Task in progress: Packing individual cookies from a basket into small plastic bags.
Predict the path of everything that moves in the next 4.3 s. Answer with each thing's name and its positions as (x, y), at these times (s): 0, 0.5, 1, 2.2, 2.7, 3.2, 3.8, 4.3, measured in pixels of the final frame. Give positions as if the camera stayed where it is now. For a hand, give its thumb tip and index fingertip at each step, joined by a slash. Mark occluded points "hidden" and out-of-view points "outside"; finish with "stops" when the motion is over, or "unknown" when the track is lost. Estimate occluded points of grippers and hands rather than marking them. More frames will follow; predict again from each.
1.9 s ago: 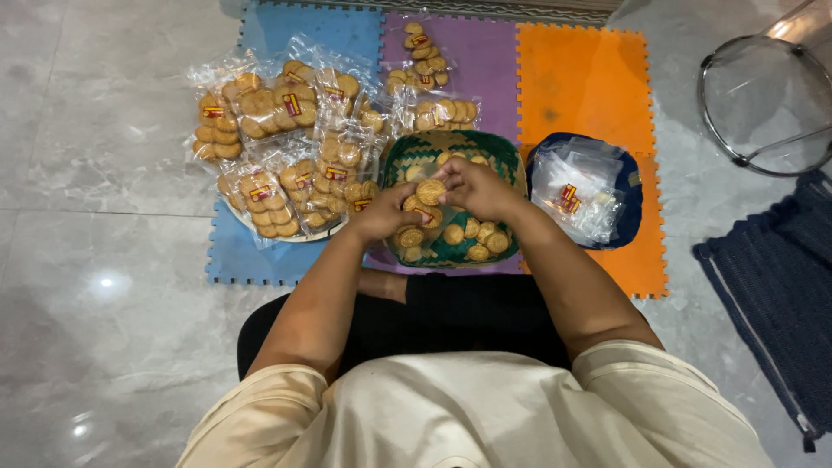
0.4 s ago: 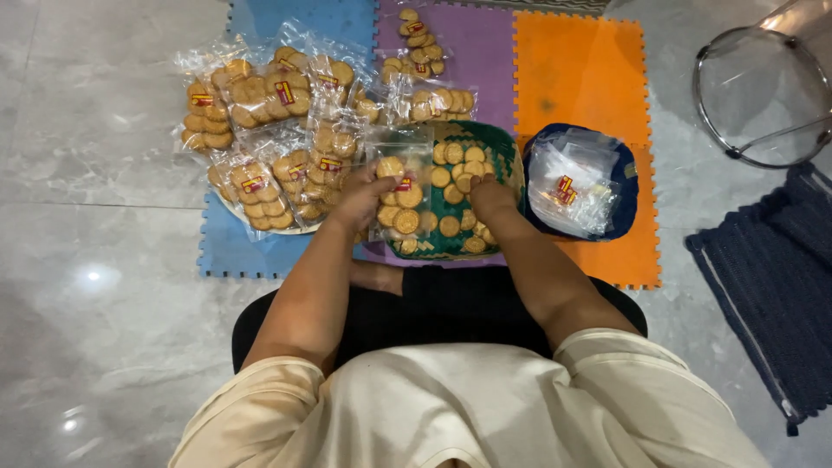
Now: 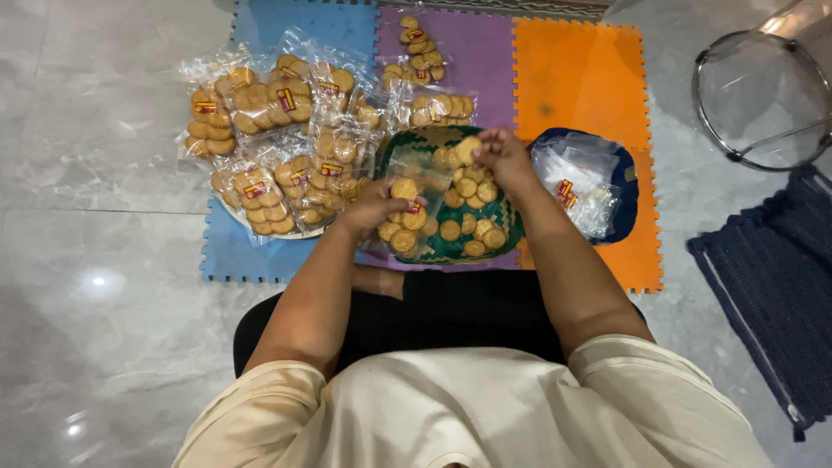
clear plastic bag of cookies with red label: (410, 205) (415, 211) (416, 213) (422, 212) (424, 220) (403, 190) (411, 199) (416, 210)
round golden cookie: (404, 190) (411, 197) (412, 199) (417, 194) (419, 199) (391, 174) hidden hidden
round golden cookie: (469, 149) (454, 157) (444, 157) (441, 195) (437, 211) (412, 182) (420, 193) (427, 206)
left hand: (414, 211)/(414, 189) (419, 213)/(422, 194) (421, 217)/(427, 197) (426, 213)/(429, 194) (431, 221)/(435, 195) (401, 186)/(401, 163) (412, 197)/(416, 172) (422, 209)/(427, 185)
right hand: (477, 152)/(481, 137) (459, 160)/(463, 143) (460, 163)/(457, 155) (446, 192)/(442, 175) (449, 196)/(440, 193) (473, 198)/(471, 183) (472, 201)/(465, 193) (457, 157)/(461, 136)

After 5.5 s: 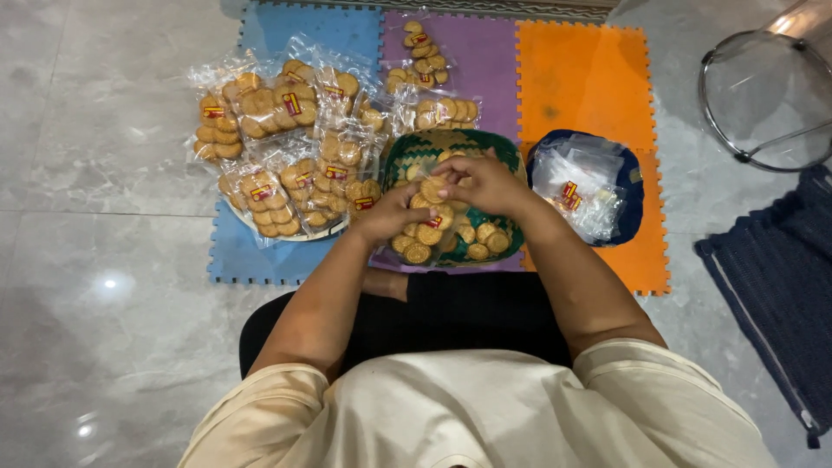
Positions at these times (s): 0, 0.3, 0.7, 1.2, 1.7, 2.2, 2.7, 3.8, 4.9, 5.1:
clear plastic bag of cookies with red label: (428, 218) (433, 223) (417, 201) (406, 191) (418, 207) (420, 214) (419, 219) (418, 217) (423, 223) (424, 222)
round golden cookie: (434, 189) (435, 192) (407, 171) (393, 161) (416, 180) (424, 190) stops
round golden cookie: hidden hidden hidden hidden (457, 164) (461, 159) (462, 163) (452, 169) (448, 202) (449, 201)
left hand: (435, 214)/(437, 191) (438, 217)/(440, 200) (416, 186)/(415, 179) (400, 171)/(400, 168) (424, 193)/(423, 188) (426, 204)/(429, 191) (423, 212)/(425, 196) (423, 209)/(428, 190) (439, 213)/(437, 195) (440, 208)/(438, 193)
right hand: (441, 194)/(437, 176) (442, 182)/(447, 174) (467, 150)/(472, 142) (461, 227)/(469, 207) (463, 177)/(460, 165) (464, 163)/(471, 144) (465, 164)/(469, 149) (454, 177)/(456, 164) (457, 200)/(459, 190) (455, 199)/(456, 186)

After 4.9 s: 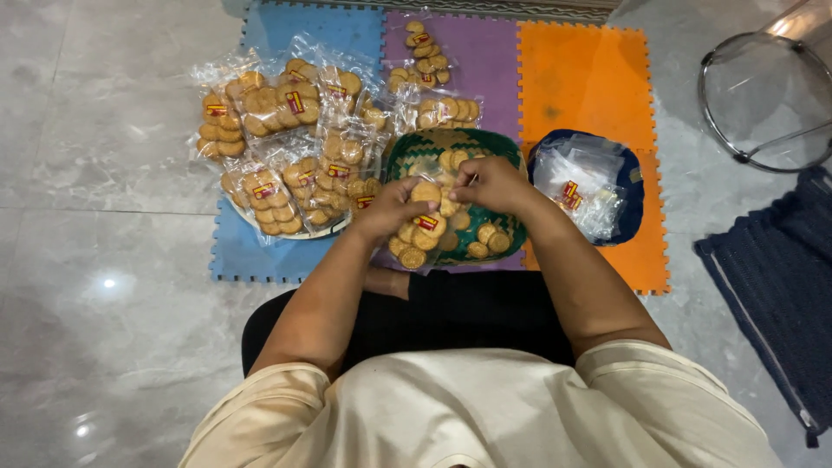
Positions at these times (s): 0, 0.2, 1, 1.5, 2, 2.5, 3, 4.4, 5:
clear plastic bag of cookies with red label: (422, 222) (424, 221) (425, 226) (437, 225) (451, 231) (449, 219) (451, 214) (446, 236) (463, 246)
left hand: (439, 213)/(437, 194) (439, 207)/(437, 192) (431, 196)/(434, 186) (437, 188)/(435, 194) (444, 206)/(443, 198) (452, 186)/(449, 182) (450, 181)/(447, 173) (438, 197)/(439, 193) (444, 215)/(442, 211)
right hand: (456, 199)/(458, 189) (454, 198)/(455, 185) (451, 205)/(450, 201) (456, 200)/(459, 191) (461, 201)/(462, 193) (469, 193)/(471, 186) (470, 186)/(474, 182) (476, 206)/(476, 206) (485, 208)/(487, 213)

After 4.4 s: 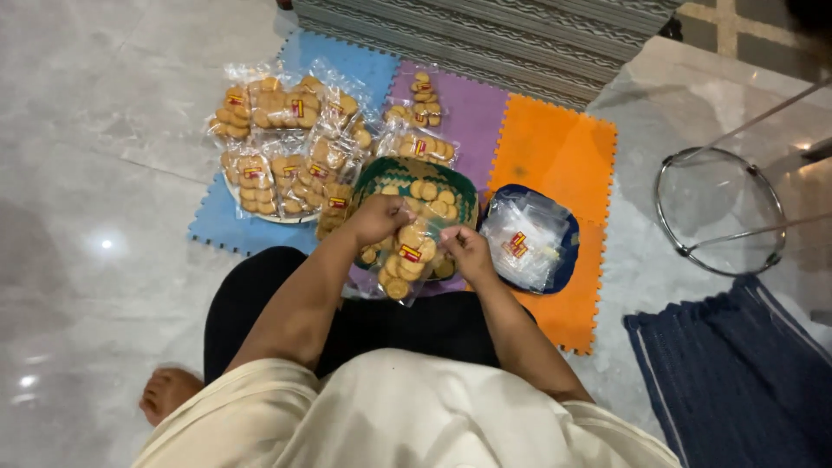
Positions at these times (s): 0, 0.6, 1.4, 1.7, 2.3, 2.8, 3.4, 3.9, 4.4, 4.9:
clear plastic bag of cookies with red label: (410, 257) (422, 268) (443, 292) (434, 294) (443, 285) (438, 283) (435, 281) (436, 274) (431, 243) (423, 234)
left hand: (409, 220)/(411, 218) (410, 237)/(410, 233) (443, 255)/(443, 253) (433, 252)/(428, 257) (435, 250)/(435, 252) (436, 247)/(426, 254) (431, 241)/(431, 249) (433, 246)/(434, 242) (429, 248)/(424, 238) (417, 257)/(409, 233)
right hand: (442, 236)/(442, 237) (449, 239)/(449, 245) (445, 257)/(449, 254) (451, 259)/(451, 260) (458, 245)/(456, 249) (459, 246)/(457, 251) (456, 248)/(456, 251) (465, 242)/(464, 247) (419, 281)/(422, 278) (426, 278)/(432, 283)

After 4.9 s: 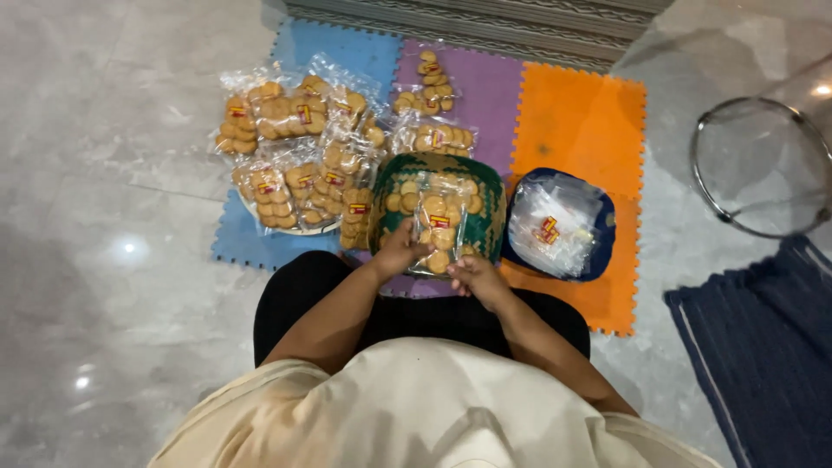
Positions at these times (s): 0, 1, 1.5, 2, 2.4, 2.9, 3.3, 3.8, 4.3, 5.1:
clear plastic bag of cookies with red label: (441, 224) (353, 160) (369, 160) (374, 166) stops
clear plastic bag with red label: hidden hidden hidden hidden (559, 223) (563, 217) (570, 215) (481, 257) (462, 284) (457, 295)
left hand: (436, 249)/(427, 224) (347, 195)/(343, 182) (359, 197)/(346, 166) (355, 193)/(345, 172) (439, 274)/(442, 259) (455, 287)/(462, 274) (455, 281)/(464, 270) (450, 213)/(482, 234) (435, 221)/(488, 230) (474, 291)/(488, 252)
right hand: (448, 268)/(455, 273) (455, 271)/(457, 271) (457, 270)/(458, 270) (525, 241)/(525, 236) (539, 245)/(568, 228) (571, 248)/(580, 241) (606, 236)/(638, 233) (525, 229)/(529, 212) (484, 237)/(479, 222) (493, 289)/(499, 289)

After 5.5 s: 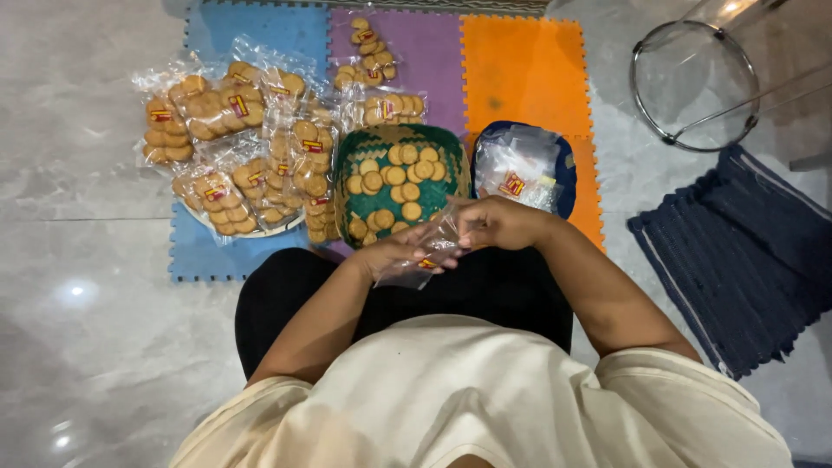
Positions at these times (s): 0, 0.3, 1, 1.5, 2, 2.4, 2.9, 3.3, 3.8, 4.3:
clear plastic bag with red label: (424, 255) (420, 245) (365, 232) (326, 221) (311, 212) (310, 211) (316, 214) (333, 217) (368, 238) (393, 268)
round golden cookie: hidden hidden hidden hidden hidden hidden hidden hidden (418, 167) (392, 224)
left hand: (423, 255)/(445, 225) (418, 254)/(428, 221) (341, 216)/(369, 197) (291, 206)/(326, 188) (267, 199)/(310, 181) (269, 198)/(306, 180) (275, 199)/(311, 180) (297, 200)/(335, 184) (352, 214)/(376, 205) (402, 256)/(405, 241)
right hand: (462, 246)/(467, 243) (454, 245)/(455, 239) (400, 167)/(395, 144) (424, 203)/(425, 190) (373, 257)/(371, 242) (434, 252)/(438, 252) (409, 190)/(405, 179) (403, 221)/(396, 211) (428, 174)/(436, 153) (402, 220)/(401, 211)

